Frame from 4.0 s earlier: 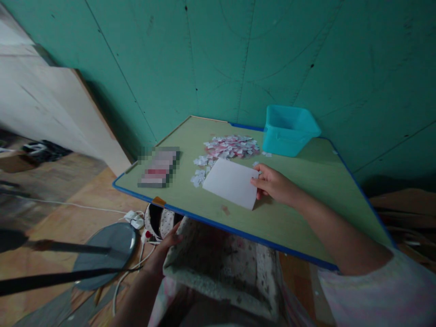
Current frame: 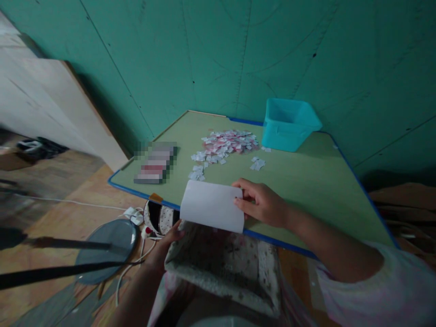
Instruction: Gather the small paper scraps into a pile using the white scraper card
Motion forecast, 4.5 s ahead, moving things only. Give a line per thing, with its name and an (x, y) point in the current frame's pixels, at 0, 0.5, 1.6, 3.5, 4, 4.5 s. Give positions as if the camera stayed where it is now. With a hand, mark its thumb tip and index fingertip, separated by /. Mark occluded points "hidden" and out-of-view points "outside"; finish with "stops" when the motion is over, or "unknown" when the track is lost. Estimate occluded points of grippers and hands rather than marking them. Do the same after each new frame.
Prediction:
white scraper card: (213, 206) (229, 165) (268, 145) (260, 171) stops
right hand: (234, 202)/(232, 198) (251, 170)/(252, 166) (284, 149)/(281, 143) (280, 159)/(274, 160) stops

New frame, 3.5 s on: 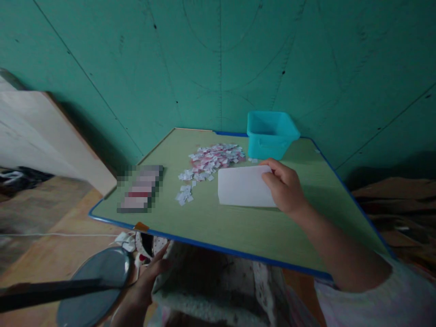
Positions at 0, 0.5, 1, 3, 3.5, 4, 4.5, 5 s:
right hand: (264, 173)/(258, 175) (267, 171)/(262, 172) (264, 171)/(259, 172) (262, 172)/(260, 170) (261, 172)/(257, 170) (259, 175)/(255, 173) (257, 176)/(253, 174) (255, 178)/(252, 176)

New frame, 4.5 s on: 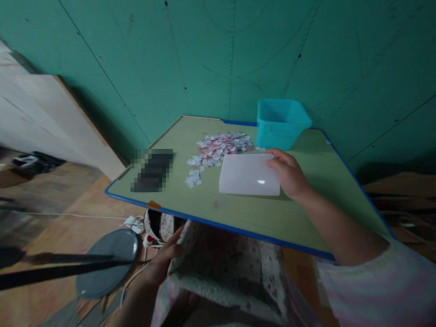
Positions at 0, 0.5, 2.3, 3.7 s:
white scraper card: (249, 174) (247, 174) (220, 199) (170, 108)
floral fabric basket: (227, 268) (227, 268) (229, 265) (224, 255)
right hand: (266, 162)/(262, 161) (264, 164)/(261, 162) (239, 190)/(238, 190) (189, 127)/(187, 127)

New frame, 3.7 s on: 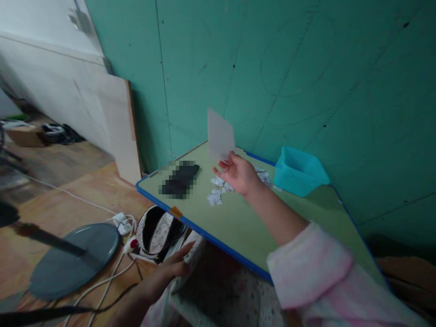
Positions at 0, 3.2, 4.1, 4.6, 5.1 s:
white scraper card: (221, 136) (279, 204) (273, 207) (270, 218) (267, 208)
floral fabric basket: (225, 289) (227, 307) stops
small pink paper scrap: hidden (246, 213) (246, 213) (235, 231) (233, 243)
left hand: (187, 267)/(197, 242) (190, 262)/(197, 247) (194, 260)/(200, 244) (194, 263)/(201, 245) (193, 259)/(200, 242)
right hand: (229, 154)/(229, 154) (298, 195)/(297, 201) (291, 199)/(290, 200) (283, 204)/(283, 208) (285, 201)/(284, 205)

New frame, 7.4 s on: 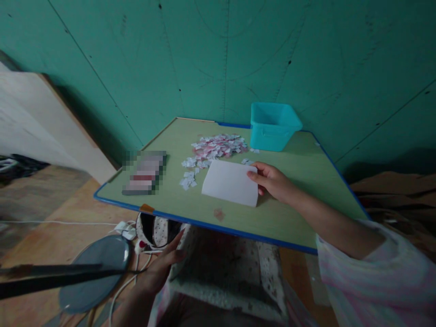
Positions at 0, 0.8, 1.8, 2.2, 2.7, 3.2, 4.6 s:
white scraper card: (230, 183) (226, 191) (223, 195) (225, 190) (223, 194) (222, 197) (219, 200)
right hand: (247, 173)/(246, 175) (242, 182)/(244, 185) (240, 187)/(241, 188) (241, 183)/(243, 185) (240, 185)/(242, 187) (238, 188)/(240, 190) (236, 190)/(238, 193)

